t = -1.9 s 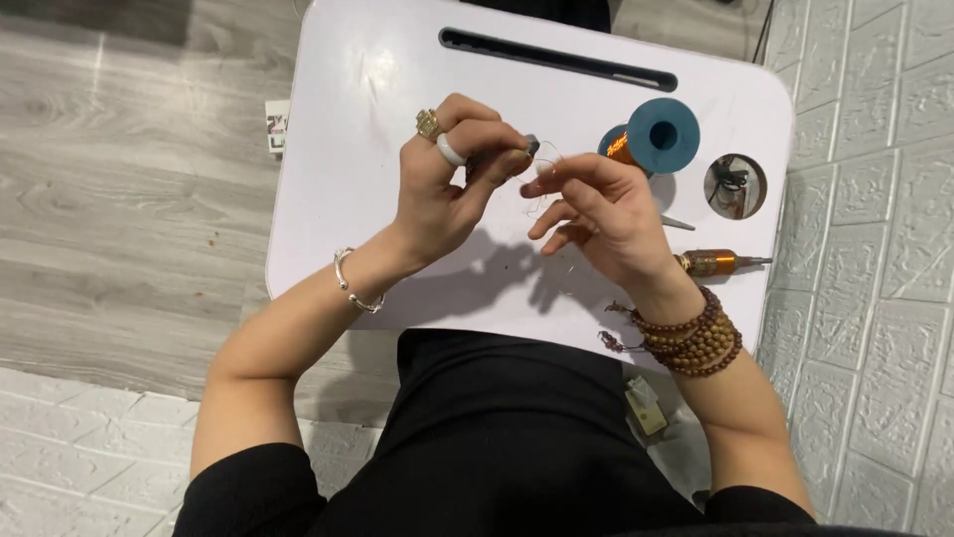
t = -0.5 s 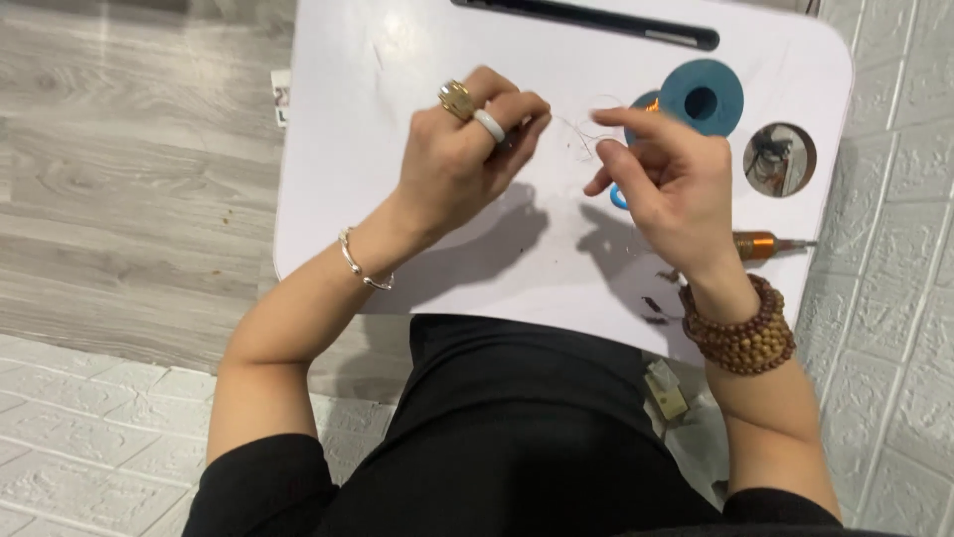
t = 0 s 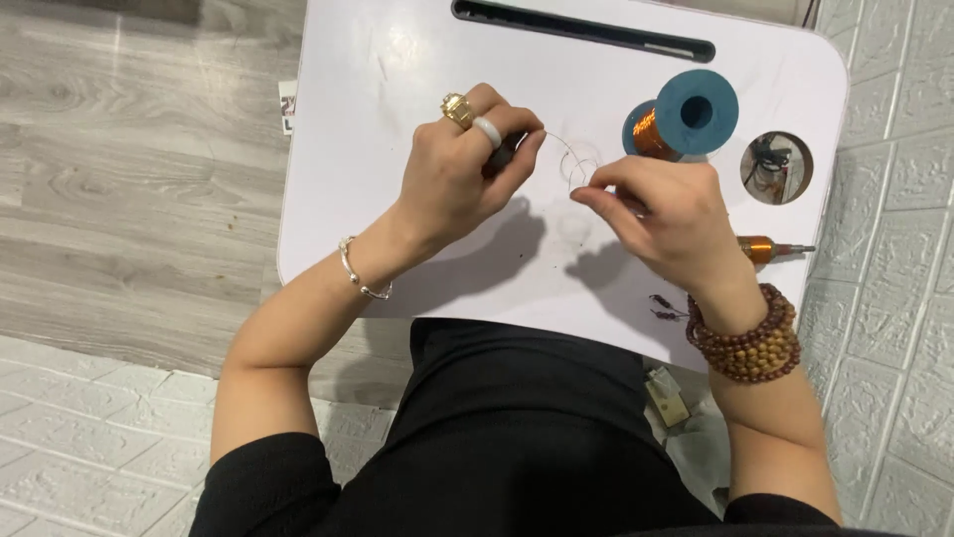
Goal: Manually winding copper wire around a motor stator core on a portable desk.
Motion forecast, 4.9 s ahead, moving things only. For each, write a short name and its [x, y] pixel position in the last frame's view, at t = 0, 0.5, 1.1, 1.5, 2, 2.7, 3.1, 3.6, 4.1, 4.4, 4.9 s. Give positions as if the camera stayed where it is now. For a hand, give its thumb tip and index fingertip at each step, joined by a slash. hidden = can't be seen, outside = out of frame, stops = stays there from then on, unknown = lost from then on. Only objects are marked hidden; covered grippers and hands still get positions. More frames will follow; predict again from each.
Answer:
grey ringed stator core with copper windings: [505, 151] [493, 162] [474, 146] [467, 148] [473, 142] [456, 131] [472, 140] [480, 117] [507, 105] [536, 151] [537, 132]
loose strand of thin copper wire: [575, 164] [582, 147] [577, 171] [541, 173] [573, 158] [575, 167] [584, 143] [566, 173] [560, 135] [560, 149] [560, 167]
left hand: [537, 134]/[532, 131] [529, 134]/[527, 135] [510, 125]/[508, 124] [509, 127]/[506, 132] [515, 120]/[510, 124] [500, 104]/[497, 108] [516, 119]/[512, 125] [500, 98]/[500, 93] [510, 104]/[521, 80] [544, 151]/[557, 132] [538, 147]/[552, 144]
right hand: [576, 193]/[593, 190] [579, 165]/[611, 177] [598, 189]/[585, 198] [629, 197]/[610, 187] [596, 202]/[599, 196] [610, 187]/[606, 186] [630, 157]/[614, 146] [610, 178]/[600, 179] [601, 177]/[597, 145] [555, 176]/[560, 133] [566, 179]/[559, 177]

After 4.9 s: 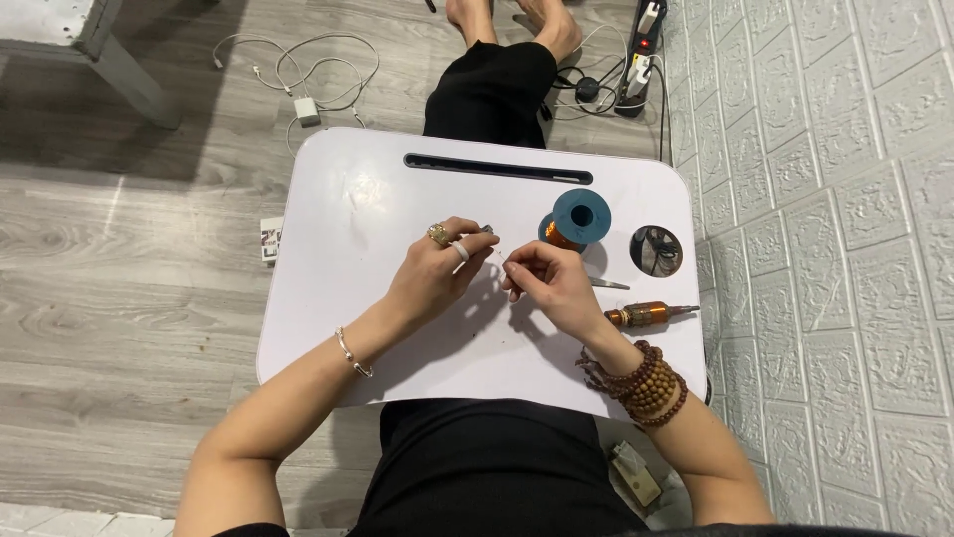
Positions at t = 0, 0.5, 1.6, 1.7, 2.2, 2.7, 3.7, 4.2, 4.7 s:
grey ringed stator core with copper windings: [481, 234] [469, 239] [486, 269] [481, 268] [455, 248] [440, 238] [488, 254] [499, 262] [504, 261]
loose strand of thin copper wire: [502, 260] hidden hidden hidden [496, 264] [504, 265] [526, 292] [540, 308] hidden
left hand: [484, 245]/[493, 242] [474, 237]/[477, 237] [487, 260]/[488, 251] [482, 259]/[483, 248] [456, 243]/[456, 242] [452, 242]/[444, 242] [496, 287]/[496, 228] [515, 298]/[490, 246] [514, 289]/[489, 270]
right hand: [509, 269]/[504, 267] [508, 270]/[508, 265] [515, 275]/[514, 280] [516, 275]/[516, 280] [521, 273]/[521, 280] [521, 271]/[519, 275] [520, 266]/[517, 233] [531, 267]/[531, 272] [528, 274]/[526, 282]

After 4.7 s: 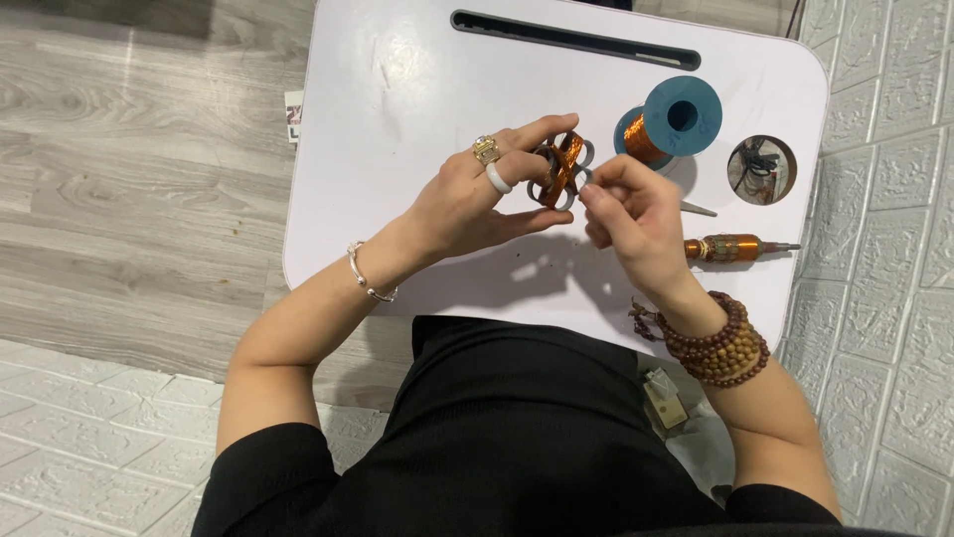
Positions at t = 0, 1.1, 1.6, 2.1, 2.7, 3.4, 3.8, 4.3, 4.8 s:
grey ringed stator core with copper windings: [560, 170] [559, 185] [566, 168] [584, 163] [592, 162] [572, 151] [566, 133] [547, 149] [557, 169]
loose strand of thin copper wire: hidden [576, 253] [576, 244] [581, 249] [575, 271] [562, 260] [561, 221] [561, 172] [546, 251]
left hand: [570, 207]/[541, 182] [526, 146]/[539, 140] [559, 204]/[565, 199] [562, 211]/[569, 208] [566, 194]/[571, 198] [557, 161]/[566, 138] [550, 149]/[565, 102] [554, 181]/[571, 117] [553, 177]/[570, 149]
right hand: [589, 188]/[584, 198] [581, 207]/[570, 224] [578, 197]/[577, 220] [598, 189]/[591, 216] [608, 185]/[604, 205] [576, 183]/[562, 201] [568, 192]/[548, 202] [567, 203]/[562, 200] [574, 189]/[563, 180]

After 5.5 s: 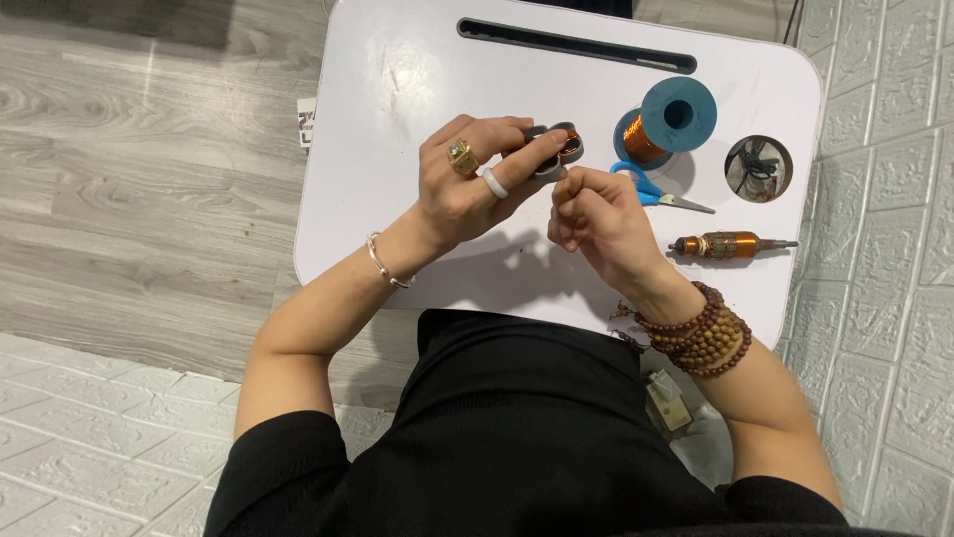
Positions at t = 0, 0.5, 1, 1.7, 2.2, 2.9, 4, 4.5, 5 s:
grey ringed stator core with copper windings: [552, 151] [548, 153] [561, 167] [544, 161] [526, 134] [459, 79] [536, 146] [560, 176] [544, 190]
loose strand of thin copper wire: [563, 170] [544, 246] [558, 254] [557, 177] [547, 168] [512, 150] [548, 265] [561, 268] [573, 211]
left hand: [548, 160]/[561, 136] [546, 162]/[559, 130] [558, 182]/[571, 150] [543, 179]/[556, 145] [536, 143]/[537, 113] [445, 89]/[459, 62] [542, 151]/[548, 121] [554, 163]/[573, 156] [565, 185]/[545, 183]
right hand: [567, 204]/[558, 209] [567, 197]/[555, 169] [573, 191]/[565, 187] [569, 201]/[565, 206] [569, 204]/[562, 208] [565, 198]/[557, 207] [541, 196]/[516, 180] [542, 203]/[537, 224] [574, 169]/[563, 181]

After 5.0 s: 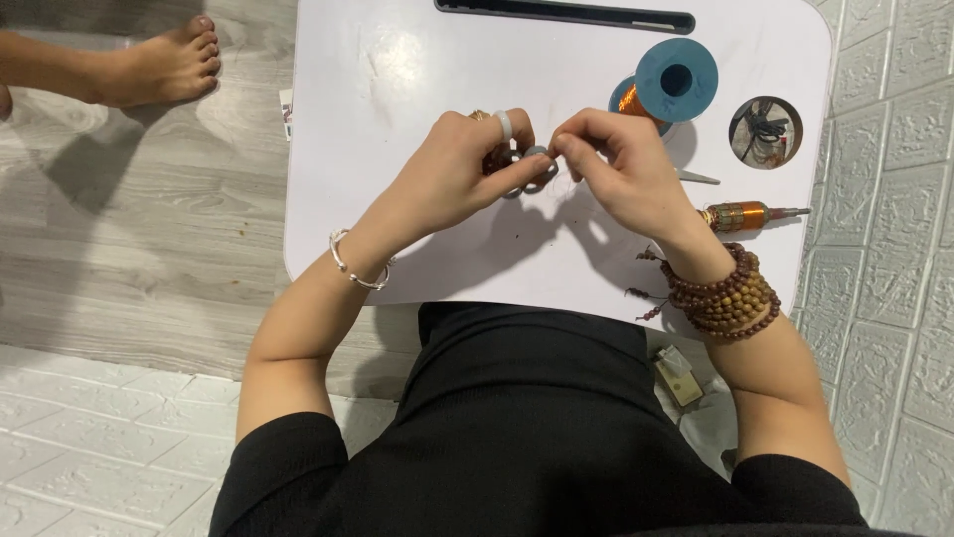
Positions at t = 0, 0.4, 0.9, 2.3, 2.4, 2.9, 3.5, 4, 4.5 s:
grey ringed stator core with copper windings: [525, 167] [517, 125] [513, 123] [510, 176] [511, 174] [507, 169] [490, 165] [503, 177] [518, 197]
loose strand of thin copper wire: [560, 186] [539, 227] [529, 230] [571, 196] [570, 193] [558, 163] [551, 166] [562, 154] [563, 162]
left hand: [547, 160]/[526, 159] [525, 120]/[510, 125] [497, 105]/[500, 109] [523, 188]/[534, 165] [521, 191]/[532, 166] [533, 190]/[540, 165] [525, 192]/[524, 165] [537, 191]/[527, 170] [550, 221]/[547, 203]
right hand: [558, 141]/[548, 155] [538, 174]/[524, 184] [523, 185]/[508, 195] [568, 170]/[550, 156] [571, 178]/[562, 155] [582, 174]/[569, 126] [589, 182]/[590, 163] [576, 180]/[573, 184] [591, 180]/[569, 187]

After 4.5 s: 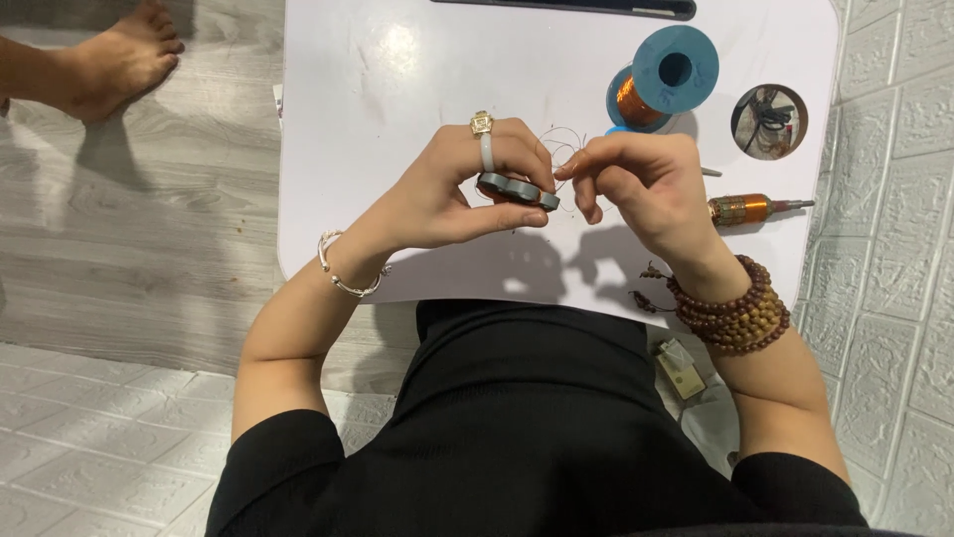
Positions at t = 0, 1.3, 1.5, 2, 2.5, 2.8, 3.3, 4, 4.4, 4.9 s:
grey ringed stator core with copper windings: [516, 191] [503, 186] [502, 187] [508, 195] [505, 198] [498, 193] [499, 195] [528, 197] [530, 218] [506, 187]
loose strand of thin copper wire: [563, 152] [584, 166] [586, 175] [574, 200] [565, 206] [557, 202] [559, 202] [564, 194] [567, 180] [564, 203]
left hand: [550, 215]/[547, 196] [544, 221]/[534, 208] [543, 221]/[528, 208] [545, 225]/[536, 209] [549, 216]/[538, 207] [545, 214]/[531, 206] [543, 218]/[529, 210] [526, 172]/[531, 196] [542, 176]/[544, 196] [546, 192]/[535, 190]
right hand: [593, 171]/[570, 178] [614, 170]/[642, 164] [633, 168]/[676, 154] [592, 230]/[590, 177] [582, 211]/[575, 192] [587, 187]/[566, 187] [579, 192]/[572, 205] [594, 190]/[582, 218] [596, 166]/[580, 190] [655, 137]/[584, 170]

